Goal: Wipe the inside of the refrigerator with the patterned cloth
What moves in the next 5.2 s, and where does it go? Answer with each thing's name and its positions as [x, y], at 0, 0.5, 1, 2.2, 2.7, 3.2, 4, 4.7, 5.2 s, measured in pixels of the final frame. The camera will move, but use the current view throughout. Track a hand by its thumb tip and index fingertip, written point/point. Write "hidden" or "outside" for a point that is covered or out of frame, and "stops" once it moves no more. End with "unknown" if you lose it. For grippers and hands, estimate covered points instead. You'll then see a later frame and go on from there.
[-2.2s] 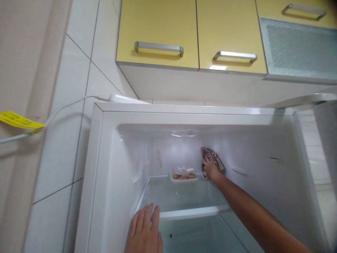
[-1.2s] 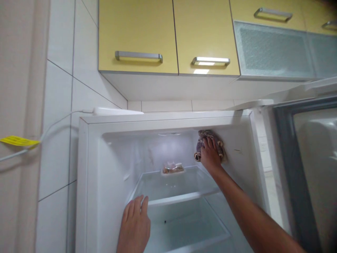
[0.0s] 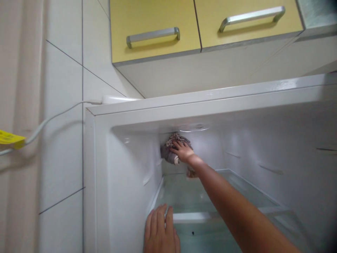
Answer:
patterned brown cloth: [175, 148] [214, 143] [215, 144] [169, 169] [149, 180] [141, 183] [149, 173] [159, 161] [146, 179]
left hand: [170, 226]/[172, 209] [170, 226]/[172, 208] [175, 226]/[173, 209] [174, 229]/[172, 210] [181, 246]/[188, 231] [169, 194]/[169, 180] [161, 185]/[164, 175] [168, 172]/[169, 168] [158, 195]/[161, 185]
right hand: [178, 155]/[170, 149] [211, 152]/[215, 143] [194, 146]/[200, 141] [166, 169]/[169, 168] [144, 178]/[147, 174] [174, 190]/[168, 174] [248, 213]/[238, 205] stops

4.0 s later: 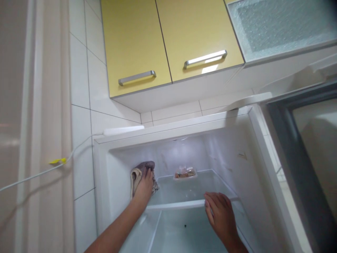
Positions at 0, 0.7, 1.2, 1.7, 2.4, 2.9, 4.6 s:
patterned brown cloth: [143, 177] [154, 167] [140, 182] [140, 183] [156, 167] [151, 174] [153, 170]
left hand: [152, 186]/[156, 178] [161, 175]/[163, 172] [148, 193]/[151, 186] [146, 203]/[151, 186] [165, 173]/[165, 169] [163, 183]/[162, 182] [168, 181]/[165, 178]

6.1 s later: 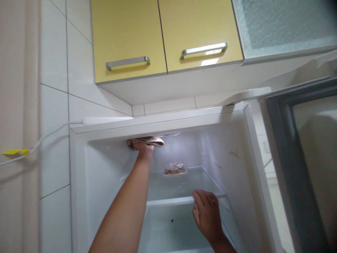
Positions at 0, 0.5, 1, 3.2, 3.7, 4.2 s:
patterned brown cloth: [145, 143] [167, 140] hidden [192, 138] [160, 142] [187, 138]
left hand: [132, 137]/[140, 127] [156, 135]/[163, 127] unknown
right hand: [199, 203]/[192, 194] [199, 203]/[191, 193] [200, 204]/[191, 194] [204, 129]/[198, 128] [169, 134]/[165, 135] [196, 130]/[191, 129]

